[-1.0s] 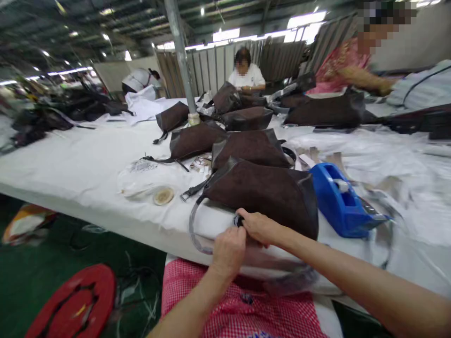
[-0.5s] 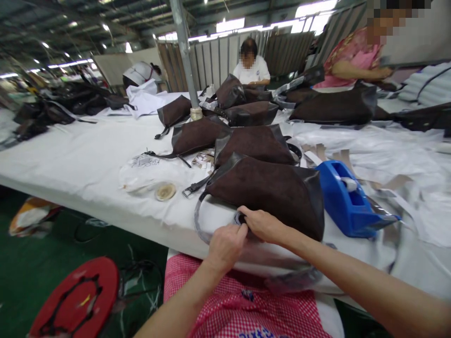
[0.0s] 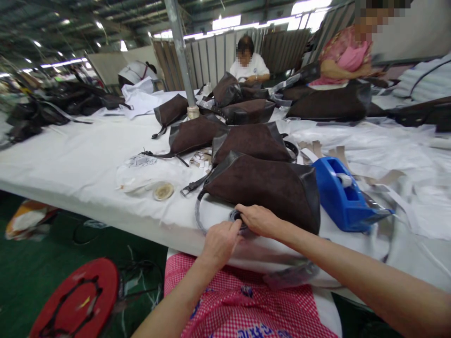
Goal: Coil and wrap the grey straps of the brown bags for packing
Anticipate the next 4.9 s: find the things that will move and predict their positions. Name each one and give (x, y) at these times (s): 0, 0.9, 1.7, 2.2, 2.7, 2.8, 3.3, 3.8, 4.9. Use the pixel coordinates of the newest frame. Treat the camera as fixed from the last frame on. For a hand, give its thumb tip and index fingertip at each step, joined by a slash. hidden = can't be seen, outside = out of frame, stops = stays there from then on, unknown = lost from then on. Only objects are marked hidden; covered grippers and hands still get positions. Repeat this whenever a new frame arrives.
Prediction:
left hand: (239, 239)/(239, 226) (236, 233)/(235, 233) (237, 232)/(241, 234) (246, 234)/(248, 235) (246, 232)/(252, 237) (246, 232)/(252, 238) (247, 239)/(248, 235) (248, 242)/(251, 234) (257, 233)/(255, 225)
right hand: (243, 215)/(240, 216) (241, 218)/(234, 218) (301, 266)/(308, 278) (270, 240)/(267, 246) (270, 240)/(269, 243) (269, 238)/(269, 242) (269, 238)/(267, 240) (262, 233)/(253, 227) (264, 227)/(253, 219)

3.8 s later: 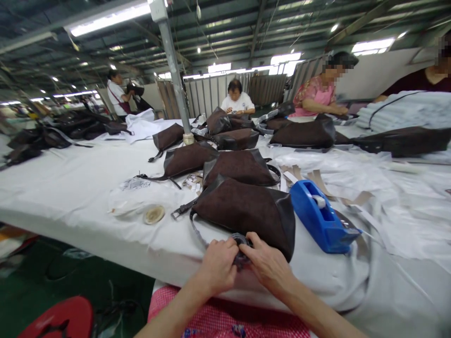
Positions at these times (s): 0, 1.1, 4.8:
left hand: (235, 267)/(238, 258) (245, 256)/(243, 248) unknown
right hand: (249, 256)/(241, 250) (252, 250)/(241, 242) (188, 175)/(190, 180)

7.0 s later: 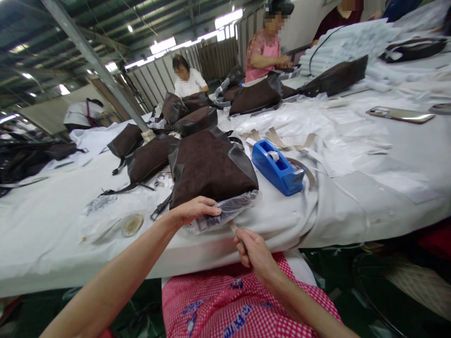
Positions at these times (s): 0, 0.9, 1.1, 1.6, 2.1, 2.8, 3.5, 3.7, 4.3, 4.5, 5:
brown bag with grey strap: (214, 175) (212, 183) (212, 184) (211, 186) (210, 189) stops
white and tan paper strip: (234, 229) (230, 233) (237, 238) (229, 238) (225, 219) (224, 221) (223, 225) stops
left hand: (224, 214)/(222, 217) (222, 220)/(223, 221) (223, 221)/(223, 221) (224, 225)/(225, 221) (224, 227)/(223, 216) (226, 226)/(222, 219) (226, 227)/(224, 221) (223, 226)/(223, 223) stops
right hand: (236, 228)/(237, 242) (223, 220)/(223, 229) (224, 222)/(221, 225) (233, 255)/(227, 237) (227, 223)/(223, 226) (227, 222)/(226, 224) (224, 221)/(224, 226) (225, 221)/(224, 226) (226, 221)/(222, 226) (227, 223)/(222, 228) (226, 224)/(226, 229)

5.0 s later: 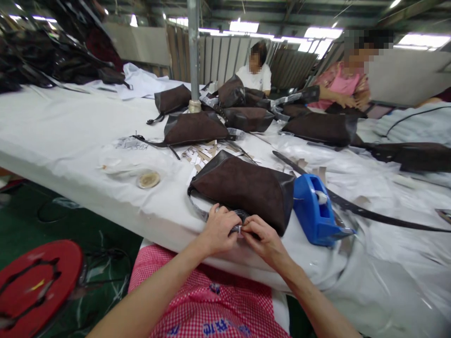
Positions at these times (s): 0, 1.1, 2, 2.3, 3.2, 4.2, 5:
brown bag with grey strap: (243, 189) (239, 181) (239, 182) (238, 179) (240, 181) (243, 181) (252, 181)
white and tan paper strip: (240, 228) (252, 221) stops
piece of clear tape: hidden hidden (346, 234) (342, 238) (254, 221) (253, 224) hidden
left hand: (238, 232)/(241, 229) (248, 221)/(249, 222) (249, 221)/(249, 222) (249, 222)/(249, 223) (250, 223)/(250, 226) (250, 226)/(250, 223) (256, 224)/(251, 223)

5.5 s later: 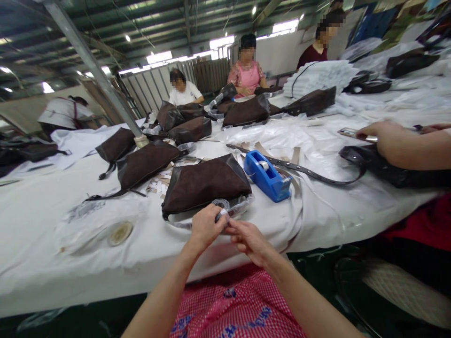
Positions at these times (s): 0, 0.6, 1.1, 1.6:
brown bag with grey strap: (207, 185) (208, 187) (207, 188) (206, 195)
white and tan paper strip: (223, 214) (225, 219) (223, 220) (221, 232)
left hand: (223, 215)/(223, 217) (223, 216)/(224, 224) (224, 218)/(224, 225) (224, 236)/(224, 235)
right hand: (230, 218)/(228, 224) (224, 226)/(224, 227) (225, 222)/(228, 231) (228, 242)/(232, 253)

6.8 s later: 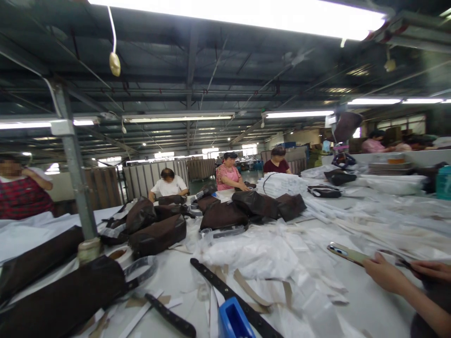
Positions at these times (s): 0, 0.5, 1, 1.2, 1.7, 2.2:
brown bag with grey strap: (65, 300) (65, 300) (65, 300) (65, 300) (35, 332) (37, 330)
right hand: (382, 259)/(392, 290) (369, 249)/(394, 283) outside outside unknown

